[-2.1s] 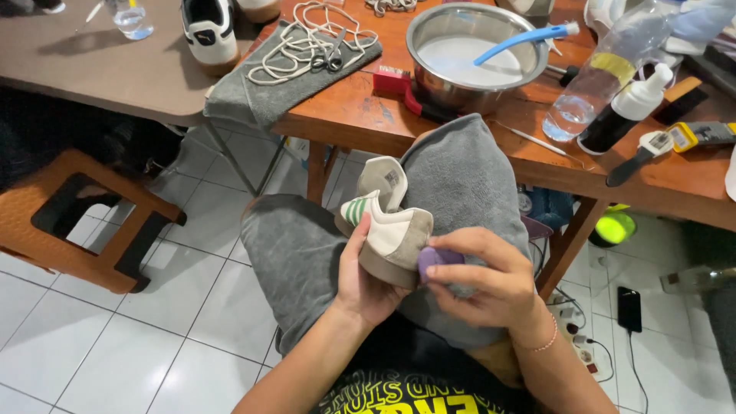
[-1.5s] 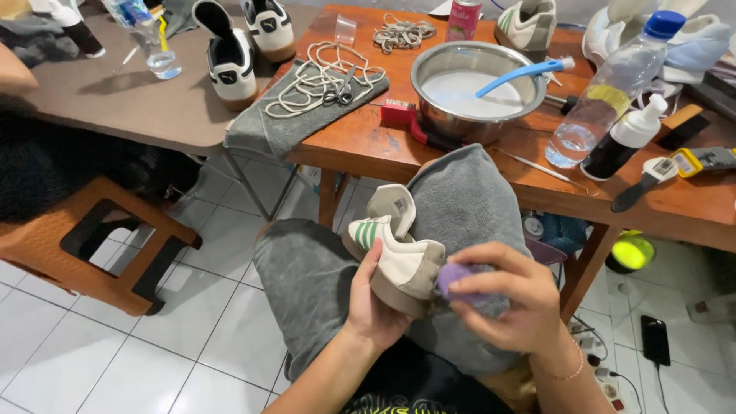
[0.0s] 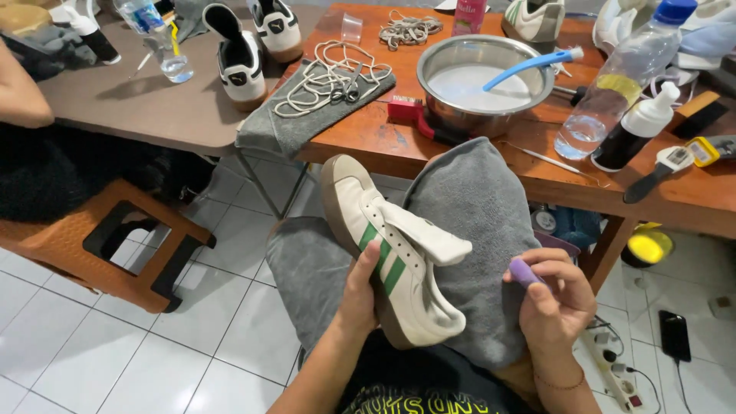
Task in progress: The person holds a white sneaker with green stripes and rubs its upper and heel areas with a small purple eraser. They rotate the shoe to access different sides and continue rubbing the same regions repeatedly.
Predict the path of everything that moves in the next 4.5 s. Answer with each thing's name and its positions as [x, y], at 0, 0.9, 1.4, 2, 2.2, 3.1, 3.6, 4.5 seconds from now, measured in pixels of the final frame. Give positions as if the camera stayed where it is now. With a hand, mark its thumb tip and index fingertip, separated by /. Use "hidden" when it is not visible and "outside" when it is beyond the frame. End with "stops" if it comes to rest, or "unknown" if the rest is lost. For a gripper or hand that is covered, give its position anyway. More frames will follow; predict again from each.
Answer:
white sneaker with green stripes: [391, 253] [413, 319] [433, 326] [438, 328] [438, 329] [438, 328] [435, 331] [438, 335]
small purple eraser: [523, 274] [528, 262] [513, 286] [534, 280] [513, 295] [519, 295] [514, 261] [508, 258]
left hand: [374, 242]/[401, 228] [385, 282]/[431, 301] [428, 275]/[459, 257] [441, 285]/[466, 265] [444, 285]/[467, 268] [443, 287]/[464, 276] [444, 286]/[463, 273] [450, 289]/[458, 293]
right hand: [532, 284]/[532, 273] [546, 268]/[539, 259] [497, 302]/[512, 292] [517, 293]/[533, 288] [495, 311]/[508, 303] [503, 311]/[517, 303] [501, 280]/[510, 271] [503, 284]/[506, 280]

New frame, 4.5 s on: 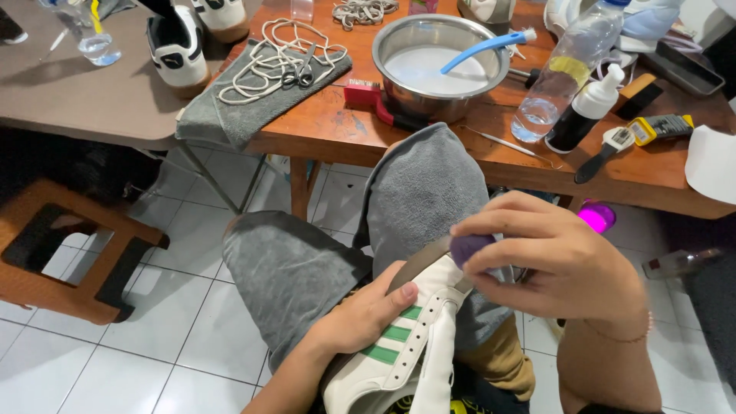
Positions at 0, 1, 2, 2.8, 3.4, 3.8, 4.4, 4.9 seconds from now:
white sneaker with green stripes: [405, 331] [397, 324] [400, 308] [404, 306] [404, 305] [408, 309] [405, 308] [403, 305]
small purple eraser: [471, 251] [507, 240] [459, 241] [480, 228] [477, 230] [468, 202] [458, 240] [471, 217]
left hand: [414, 284]/[424, 285] [398, 277]/[424, 260] [381, 251]/[425, 279] [389, 253]/[430, 275] [388, 253]/[427, 274] [396, 257]/[427, 281] [396, 259]/[429, 281] [391, 254]/[429, 274]
right hand: [467, 278]/[470, 274] [495, 260]/[517, 249] [446, 255]/[458, 246] [470, 233]/[480, 225] [467, 238]/[476, 229] [461, 219]/[460, 202] [459, 263]/[447, 254] [467, 237]/[468, 224]

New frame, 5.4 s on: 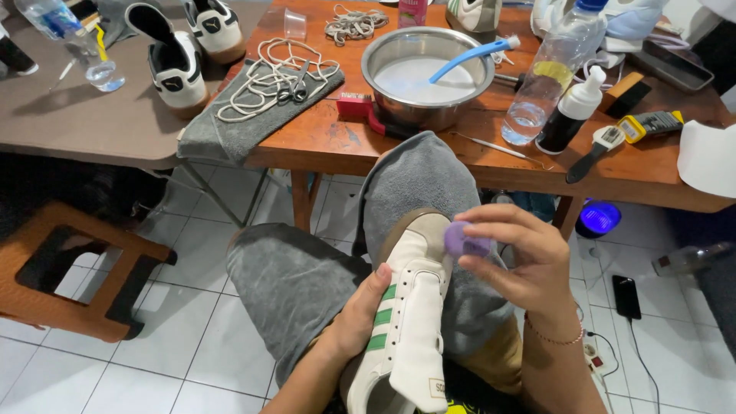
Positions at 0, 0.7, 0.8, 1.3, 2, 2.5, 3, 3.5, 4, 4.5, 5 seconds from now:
small purple eraser: [467, 239] [474, 221] [461, 233] [453, 216] [455, 228] [479, 233] [461, 252] [467, 231] [479, 239] [468, 230] [474, 215]
right hand: [458, 263]/[465, 231] [470, 237]/[474, 216] [457, 252]/[456, 228] [444, 230]/[441, 215] [443, 246]/[450, 238] [466, 243]/[476, 232] [447, 267]/[459, 255] [458, 242]/[467, 231] [471, 251]/[484, 240] [460, 240]/[468, 232] [468, 228]/[477, 218]

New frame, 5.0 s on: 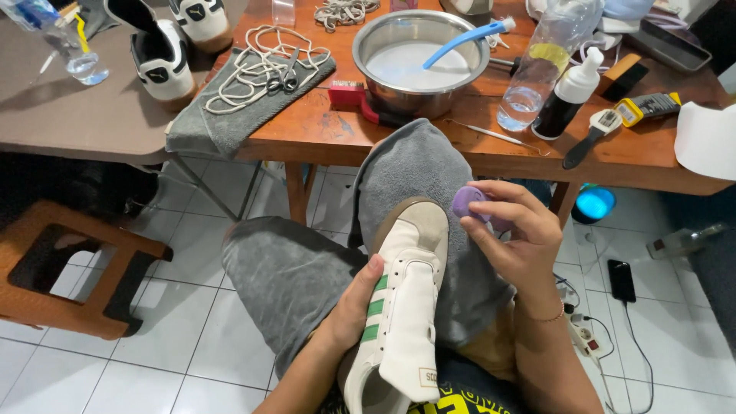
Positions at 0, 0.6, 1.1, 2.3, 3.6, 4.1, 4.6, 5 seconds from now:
white sneaker with green stripes: [397, 305] [397, 308] [395, 306] [390, 304] [387, 334] [318, 246] [293, 238] [304, 247]
small purple eraser: [469, 204] [457, 208] [450, 233] [476, 250] stops
left hand: [379, 254]/[420, 274] [380, 256]/[422, 276] [379, 253]/[420, 268] [353, 250]/[426, 282] [320, 288]/[404, 284] [240, 238]/[271, 205] [212, 239]/[236, 213] [225, 238]/[262, 206]
right hand: [463, 217]/[472, 207] [448, 226]/[457, 206] [438, 248]/[446, 235] [474, 258]/[484, 242] [470, 260]/[478, 238] [474, 261]/[481, 239] [467, 261]/[480, 240] [476, 258]/[484, 240]

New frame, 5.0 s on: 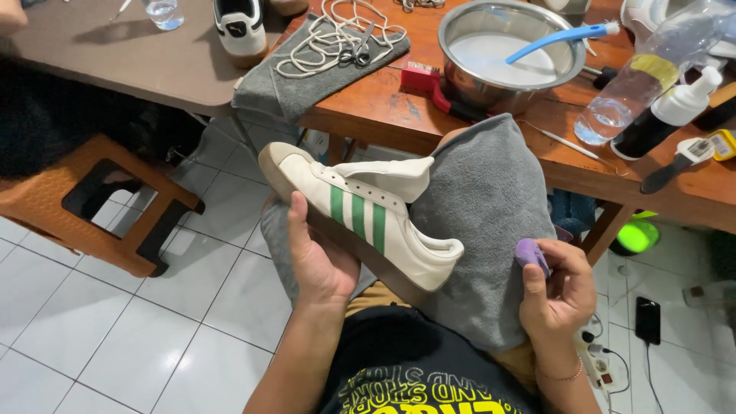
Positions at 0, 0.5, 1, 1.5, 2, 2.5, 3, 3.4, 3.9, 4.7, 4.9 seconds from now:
white sneaker with green stripes: [363, 221] [366, 223] [369, 228] [391, 267] [403, 259] [374, 201] [346, 182] [338, 175] [326, 205] [310, 204] [303, 205]
small purple eraser: [531, 255] [531, 255] [538, 255] [577, 236] [545, 232] [550, 241] stops
left hand: [296, 198]/[327, 174] [304, 199]/[331, 177] [304, 205]/[338, 181] [333, 206]/[428, 213] [342, 202]/[425, 199] [290, 194]/[326, 173] [282, 188]/[325, 172] [269, 187]/[333, 177] [294, 196]/[363, 189] [261, 208]/[304, 177] [257, 217]/[285, 179]
right hand: [533, 264]/[544, 247] [532, 266]/[547, 249] [536, 272]/[559, 254] [602, 245]/[598, 233] [559, 245]/[561, 225] [566, 256]/[565, 235] [565, 256]/[564, 235] [563, 258]/[560, 235] [562, 262]/[560, 239] stops

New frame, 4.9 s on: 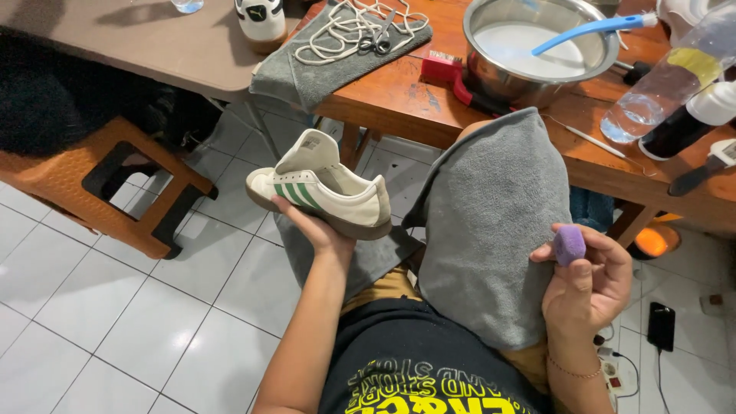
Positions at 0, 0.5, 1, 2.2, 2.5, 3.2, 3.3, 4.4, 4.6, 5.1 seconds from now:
white sneaker with green stripes: [319, 193] [324, 189] [415, 206] [422, 214] stops
small purple eraser: [569, 244] [571, 243] [563, 266] [527, 274] [527, 275] [538, 263] [552, 254] [542, 267] [550, 255] [550, 246]
left hand: [273, 203]/[301, 167] [276, 191]/[306, 165] [411, 213]/[406, 187] [440, 226]/[407, 195] [439, 225]/[407, 198] [448, 216]/[405, 201] stops
right hand: [582, 263]/[584, 239] [589, 261]/[592, 240] [568, 290]/[574, 268] [507, 287]/[523, 278] [509, 286]/[524, 278] [523, 271]/[534, 264] [537, 260]/[557, 252] [535, 278]/[539, 267] [541, 263]/[547, 250] [538, 257]/[547, 246]

